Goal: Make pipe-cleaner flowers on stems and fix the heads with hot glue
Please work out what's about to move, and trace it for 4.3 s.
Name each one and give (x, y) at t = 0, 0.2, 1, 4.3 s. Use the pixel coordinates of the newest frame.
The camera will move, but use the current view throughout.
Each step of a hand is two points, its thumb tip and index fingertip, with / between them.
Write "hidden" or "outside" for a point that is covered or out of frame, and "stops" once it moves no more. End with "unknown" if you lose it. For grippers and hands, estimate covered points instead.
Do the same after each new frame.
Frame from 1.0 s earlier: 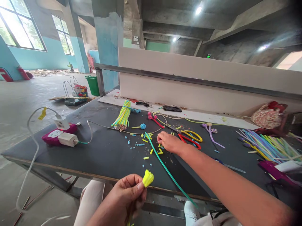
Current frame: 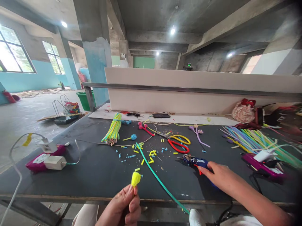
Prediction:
yellow pipe-cleaner flower: (136, 180) (135, 178) (135, 154) (145, 164)
blue hot glue gun: (201, 164) (200, 163) (186, 156) (173, 172)
left hand: (135, 188)/(135, 197) (135, 185)/(132, 198) (136, 160)/(134, 166) (142, 174)/(143, 177)
right hand: (199, 167)/(208, 173) (199, 166)/(209, 174) (176, 165)/(171, 168) (171, 182)/(170, 169)

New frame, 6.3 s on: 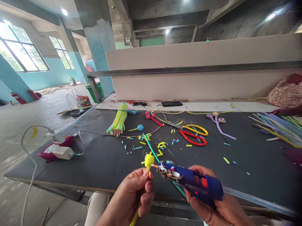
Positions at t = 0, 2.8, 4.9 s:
left hand: (151, 172)/(149, 176) (148, 171)/(150, 178) (147, 173)/(147, 183)

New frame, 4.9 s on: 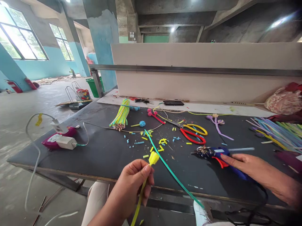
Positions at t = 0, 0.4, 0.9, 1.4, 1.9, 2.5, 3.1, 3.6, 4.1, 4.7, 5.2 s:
yellow pipe-cleaner flower: (153, 159) (170, 172) (177, 182) (173, 180) (169, 165) (177, 164) (178, 165) (184, 163) (181, 172) (177, 175) (173, 171)
blue hot glue gun: (219, 155) (224, 161) stops
left hand: (151, 165)/(150, 174) (165, 176)/(161, 186) (171, 181)/(168, 194) (173, 189)/(164, 193) (162, 173)/(165, 179) (169, 176)/(176, 181) (170, 177)/(178, 182) (175, 184)/(182, 180) (184, 180)/(175, 179) (183, 183)/(171, 182) (178, 179)/(171, 176)
right hand: (223, 153)/(231, 161) (192, 167)/(187, 159) (182, 191)/(177, 174) (184, 192)/(176, 172) (174, 174)/(170, 175) (181, 171)/(174, 173) (182, 173)/(178, 175) (185, 167)/(182, 170) (184, 174)/(182, 187) (173, 183)/(176, 197) (172, 177)/(171, 183)

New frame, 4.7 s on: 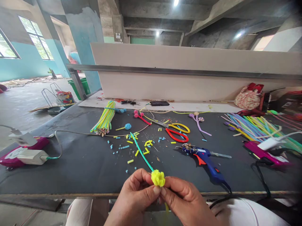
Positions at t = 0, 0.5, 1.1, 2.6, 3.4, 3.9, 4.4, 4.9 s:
yellow pipe-cleaner flower: (158, 179) (155, 175) (155, 175) (154, 181) (155, 183) (155, 185) (155, 188) (156, 187)
left hand: (162, 187)/(152, 186) (159, 183)/(153, 180) (158, 185)/(154, 184) (156, 190)/(157, 195) (153, 195)/(162, 187) (151, 194)/(155, 187) (156, 199)/(152, 190) (155, 200)/(149, 185)
right hand: (153, 189)/(157, 203) (153, 181)/(153, 188) (154, 178)/(155, 192) (157, 187)/(159, 200) (155, 189)/(156, 192) (160, 193)/(149, 192) (154, 196)/(159, 213) (155, 195)/(154, 200)

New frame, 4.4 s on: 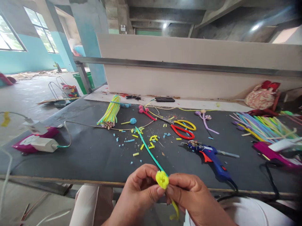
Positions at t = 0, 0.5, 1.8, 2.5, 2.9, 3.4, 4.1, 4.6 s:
yellow pipe-cleaner flower: (162, 180) (163, 180) (162, 176) (162, 176) (161, 175) (161, 176) (169, 174) (166, 179)
left hand: (164, 190)/(160, 182) (163, 192)/(156, 178) (151, 181)/(160, 179) (154, 182)/(161, 179) (155, 183)/(162, 180) (155, 181)/(161, 180) (144, 181)/(151, 173) (154, 184)/(161, 183)
right hand: (163, 187)/(166, 204) (163, 187)/(162, 191) (162, 181)/(168, 197) (160, 181)/(167, 198) (161, 179)/(169, 198) (160, 181)/(168, 198) (169, 178)/(173, 193) (167, 185)/(172, 201)

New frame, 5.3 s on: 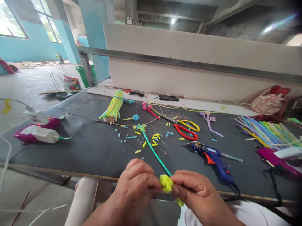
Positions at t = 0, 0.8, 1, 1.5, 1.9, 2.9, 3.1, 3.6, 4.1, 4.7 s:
yellow pipe-cleaner flower: (166, 184) (161, 187) (161, 193) (163, 182) (162, 179) (161, 175) (160, 179) (160, 180) (161, 182) (163, 181)
left hand: (160, 182)/(162, 190) (157, 188)/(149, 186) (162, 198)/(148, 188) (153, 186)/(156, 190) (153, 179)/(157, 182) (154, 178)/(159, 182) (155, 179)/(160, 188) (152, 186)/(155, 181) (150, 180)/(152, 181) (154, 181)/(158, 185)
right hand: (166, 185)/(165, 196) (160, 191)/(163, 203) (161, 193)/(162, 205) (165, 186)/(164, 198) (163, 190)/(159, 197) (166, 181)/(169, 197) (164, 185)/(166, 200) (164, 185)/(173, 203) (164, 186)/(170, 206) (163, 188)/(170, 207)

